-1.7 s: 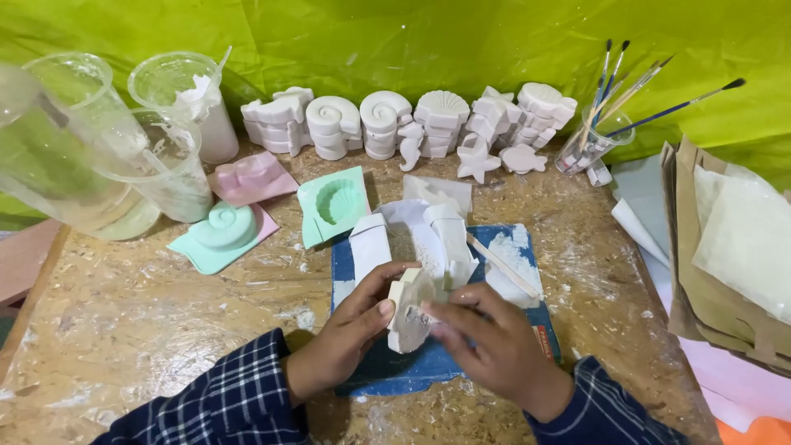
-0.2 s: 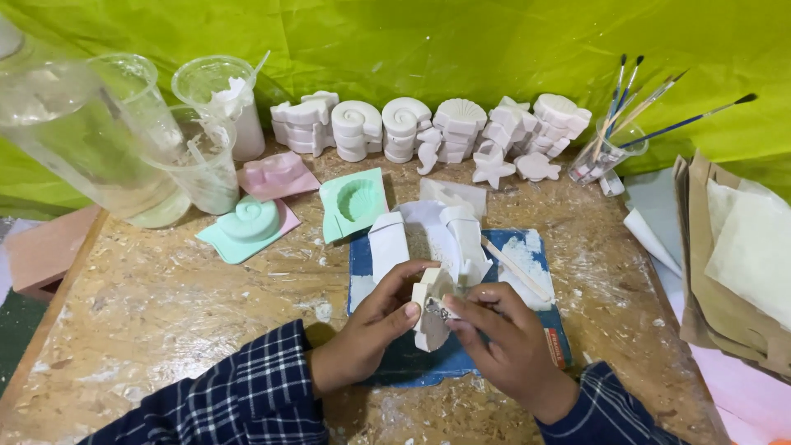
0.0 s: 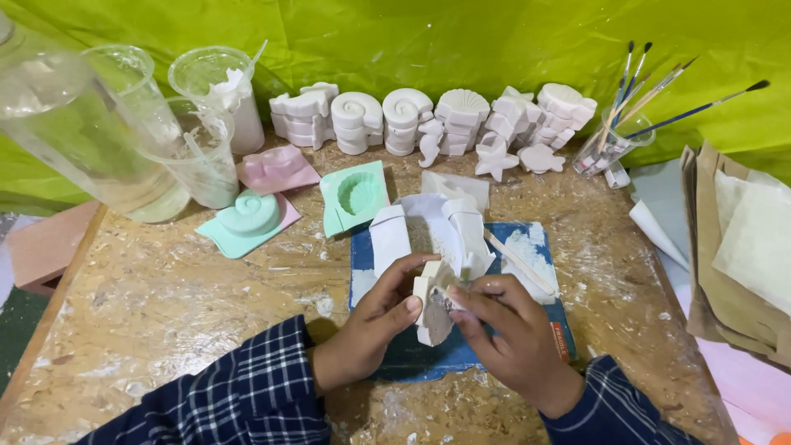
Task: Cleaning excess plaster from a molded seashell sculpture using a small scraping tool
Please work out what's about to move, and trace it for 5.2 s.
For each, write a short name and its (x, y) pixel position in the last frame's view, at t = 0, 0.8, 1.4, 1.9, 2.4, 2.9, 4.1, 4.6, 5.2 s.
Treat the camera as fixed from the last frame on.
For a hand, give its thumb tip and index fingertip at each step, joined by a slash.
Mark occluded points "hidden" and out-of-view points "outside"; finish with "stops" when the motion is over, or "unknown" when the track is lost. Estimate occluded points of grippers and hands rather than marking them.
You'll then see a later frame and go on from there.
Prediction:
white plaster seashell cast: (434, 303) (437, 306) (435, 300) (435, 298) (433, 299) (429, 298) (423, 285) stops
small patterned scraping tool: (451, 304) (455, 304) (445, 319) (442, 325) (447, 307) (459, 297) (472, 288) (454, 305) (459, 299)
left hand: (418, 300)/(436, 260) (422, 303)/(443, 263) (417, 299)/(437, 259) (417, 294)/(438, 259) (416, 290)/(438, 258) (413, 290)/(436, 258) (399, 280)/(422, 247) stops
right hand: (460, 310)/(456, 280) (459, 313)/(456, 286) (453, 322)/(450, 297) (450, 326)/(447, 303) (453, 317)/(449, 289) (459, 307)/(456, 277) (466, 296)/(459, 267) (454, 314)/(449, 287) (459, 310)/(454, 280)

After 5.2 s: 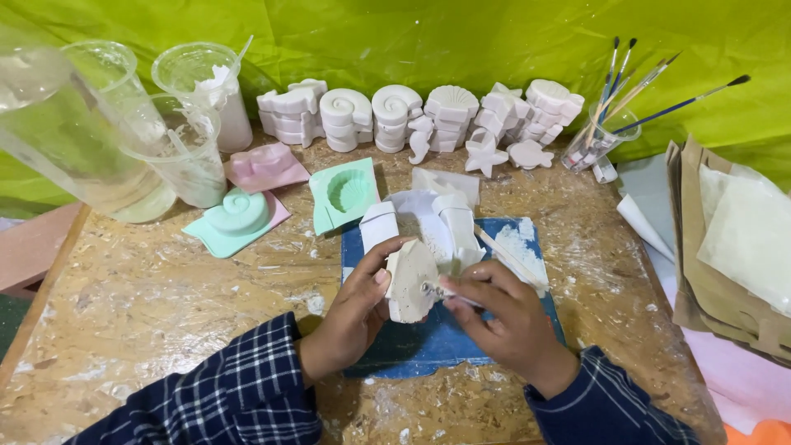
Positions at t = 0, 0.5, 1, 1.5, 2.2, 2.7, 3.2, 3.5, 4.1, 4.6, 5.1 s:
white plaster seashell cast: (412, 282) (414, 284) (421, 288) (421, 289) (424, 292) (422, 284) (407, 274) (404, 266) (401, 252) stops
small patterned scraping tool: (449, 294) (446, 287) (462, 271) (462, 270) (465, 270) (466, 268) (457, 277) (452, 284) stops
left hand: (387, 276)/(412, 242) (392, 269)/(425, 244) (398, 276)/(430, 243) (399, 275)/(433, 247) (404, 277)/(437, 249) (394, 272)/(432, 238) (375, 265)/(415, 229) (372, 260)/(408, 222) (375, 258)/(389, 219) (386, 263)/(384, 221) (389, 267)/(381, 226)
right hand: (449, 305)/(443, 276) (451, 297)/(445, 271) (460, 283)/(456, 255) (457, 281)/(453, 251) (459, 280)/(456, 249) (462, 272)/(456, 245) (455, 280)/(446, 255) (453, 285)/(443, 261) (449, 287)/(440, 263) (443, 295)/(442, 264) (443, 292)/(443, 259)

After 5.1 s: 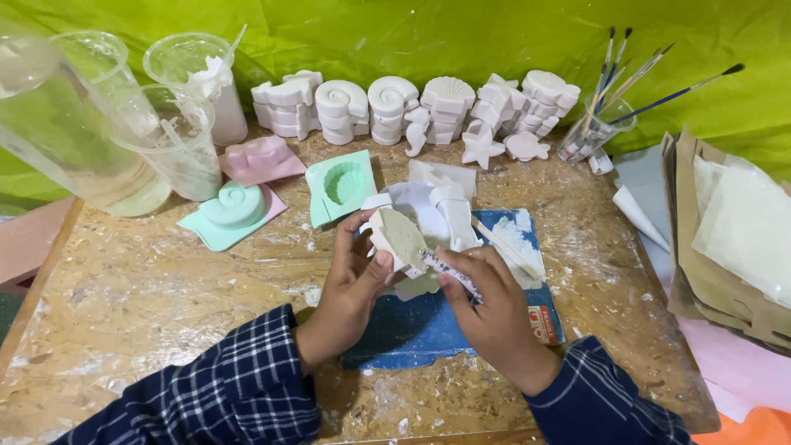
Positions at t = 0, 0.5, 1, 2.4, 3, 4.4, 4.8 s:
left hand: (388, 257)/(379, 217) (388, 259)/(376, 219) (387, 256)/(373, 216) (375, 252)/(362, 214) (387, 261)/(368, 220) stops

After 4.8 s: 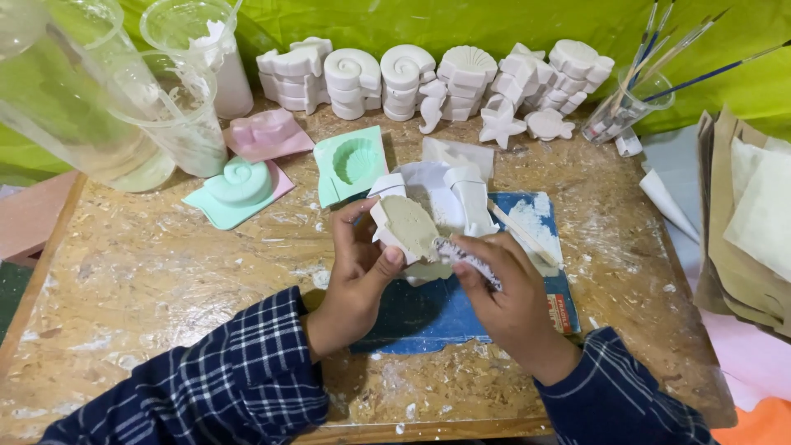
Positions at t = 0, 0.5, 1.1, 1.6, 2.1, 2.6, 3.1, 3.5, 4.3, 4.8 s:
white plaster seashell cast: (405, 227) (410, 230) (416, 247) (413, 250) (417, 252) (423, 257) (424, 259) (428, 263) stops
small patterned scraping tool: (467, 260) (460, 269) (447, 275) (462, 255) (425, 292) (455, 265) (456, 260) (459, 262) (457, 265) (433, 284)
left hand: (391, 249)/(378, 204) (384, 240)/(392, 190) (382, 238)/(418, 195) (382, 235)/(421, 203) (385, 235)/(423, 204) (393, 244)/(429, 208) (397, 249)/(430, 211) (401, 253)/(435, 216) (404, 256)/(440, 222) (403, 255)/(441, 221)
right hand: (464, 264)/(456, 237) (454, 274)/(449, 246) (448, 278)/(441, 259) (461, 265)/(458, 238) (432, 300)/(425, 273) (454, 275)/(452, 244) (452, 278)/(450, 249) (456, 272)/(457, 244) (454, 275)/(455, 245) (440, 294)/(438, 265)

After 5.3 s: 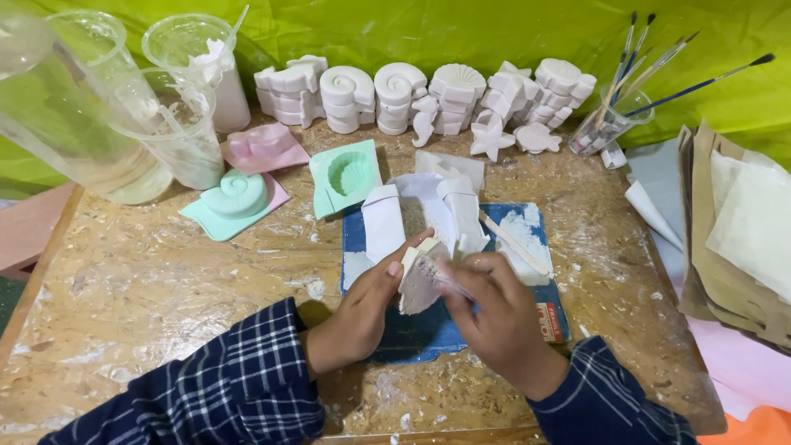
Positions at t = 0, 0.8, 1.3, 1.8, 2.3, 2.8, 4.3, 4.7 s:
white plaster seashell cast: (424, 276) (424, 277) (425, 279) (422, 275) (422, 274) (416, 266) (432, 192) (435, 190)
small patterned scraping tool: (447, 281) (459, 270) (452, 271) (437, 288) (433, 293) (454, 264) (469, 213) (478, 209)
left hand: (398, 265)/(430, 232) (399, 265)/(434, 232) (402, 266)/(433, 233) (396, 261)/(432, 229) (393, 260)/(428, 227) (388, 254)/(420, 222) (403, 179)/(435, 197) (409, 177)/(438, 196)
right hand: (443, 291)/(443, 256) (451, 280)/(453, 250) (450, 279)/(450, 252) (441, 295)/(438, 267) (431, 307)/(429, 275) (453, 273)/(449, 245) (469, 220)/(467, 200) (473, 213)/(472, 190)

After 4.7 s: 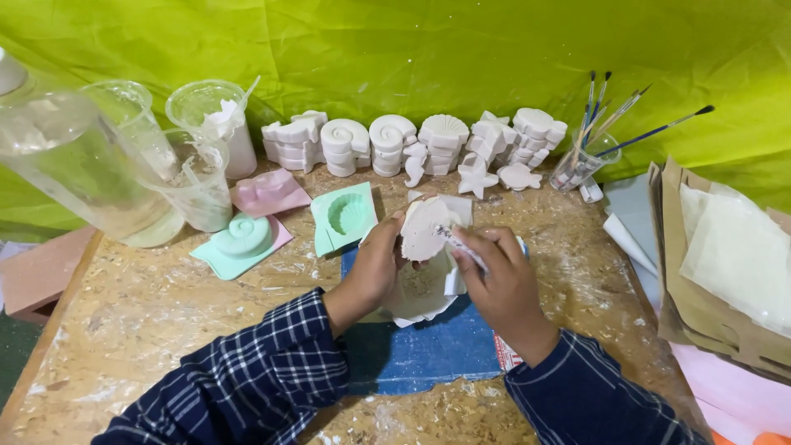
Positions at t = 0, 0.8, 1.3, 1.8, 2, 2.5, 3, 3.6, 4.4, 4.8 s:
small patterned scraping tool: (462, 246) (441, 263) (452, 258) (457, 249) (432, 270) (458, 256) (449, 256) (458, 251) (435, 271) (461, 251)
left hand: (402, 217)/(428, 234) (393, 219)/(421, 227) (394, 220)/(420, 226) (394, 220)/(418, 233) (393, 217)/(414, 233) (397, 214)/(422, 228) (396, 219)/(426, 227) (390, 223)/(428, 212) (386, 219)/(421, 204) (383, 221)/(417, 203)
right hand: (459, 250)/(456, 229) (439, 270)/(437, 253) (451, 263)/(447, 242) (453, 251)/(450, 230) (435, 276)/(429, 259) (455, 258)/(454, 240) (449, 256)/(446, 238) (455, 253)/(454, 236) (439, 277)/(434, 262) (457, 255)/(456, 235)

